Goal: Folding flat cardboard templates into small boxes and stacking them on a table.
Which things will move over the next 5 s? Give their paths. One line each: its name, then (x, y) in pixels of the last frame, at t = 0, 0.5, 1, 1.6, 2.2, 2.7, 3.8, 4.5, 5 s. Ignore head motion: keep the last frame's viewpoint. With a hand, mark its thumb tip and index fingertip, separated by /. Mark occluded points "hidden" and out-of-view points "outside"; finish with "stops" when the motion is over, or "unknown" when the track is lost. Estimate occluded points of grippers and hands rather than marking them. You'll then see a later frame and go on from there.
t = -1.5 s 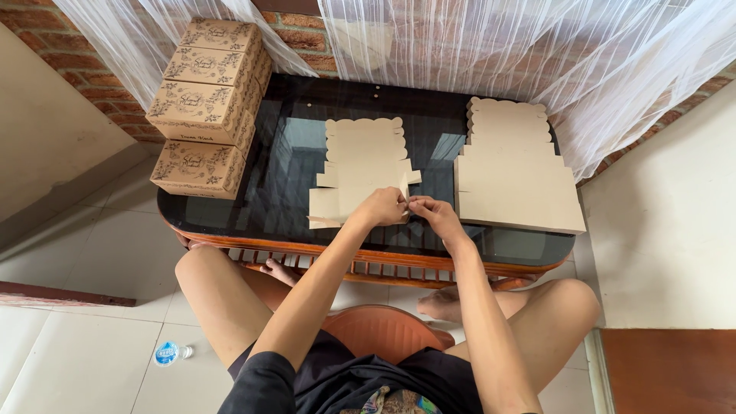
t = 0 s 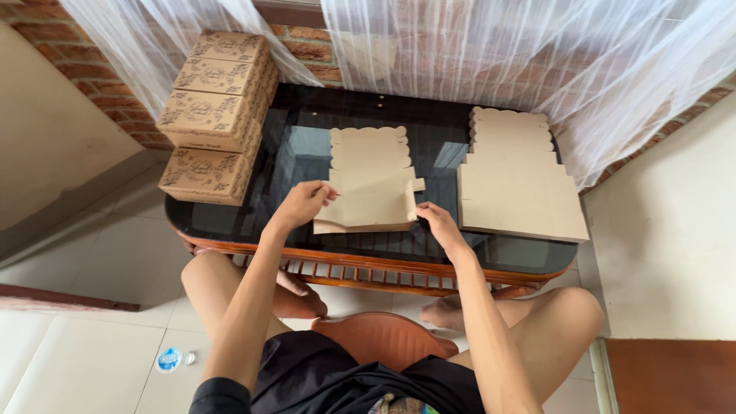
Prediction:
scalloped cardboard box template: (370, 182) (358, 180) stops
left hand: (326, 191)/(335, 197) (311, 223)/(315, 205) (309, 218)/(312, 204) (307, 215)/(310, 207) (302, 217)/(304, 195) (296, 219)/(305, 195) (329, 214)/(319, 206) (333, 213)/(330, 215) (331, 211)/(331, 214)
right hand: (415, 207)/(410, 212) (418, 199)/(412, 200) (290, 230)/(325, 225) (338, 211)/(345, 219) (341, 210)/(347, 219) (339, 209)/(347, 216) (331, 200)/(340, 216) (329, 211)/(334, 213) (325, 218)/(335, 214)

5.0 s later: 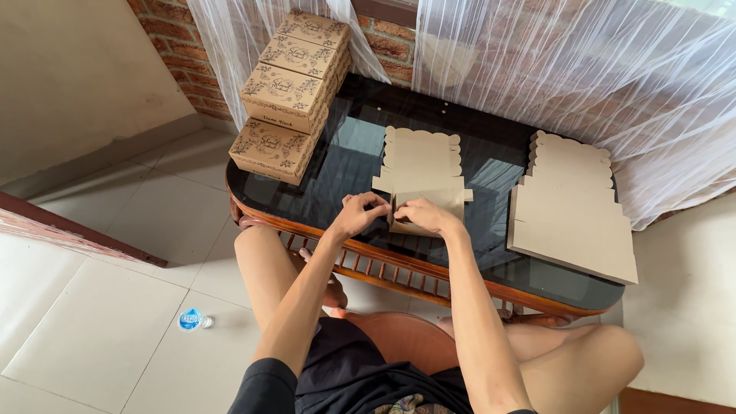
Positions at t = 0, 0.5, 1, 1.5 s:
left hand: (392, 206)/(390, 209) (387, 209)/(372, 223) (390, 212)/(387, 224) (391, 212)/(386, 222)
right hand: (392, 213)/(396, 210) (397, 215)/(397, 219) (398, 215)/(398, 219) (401, 217)/(403, 224)

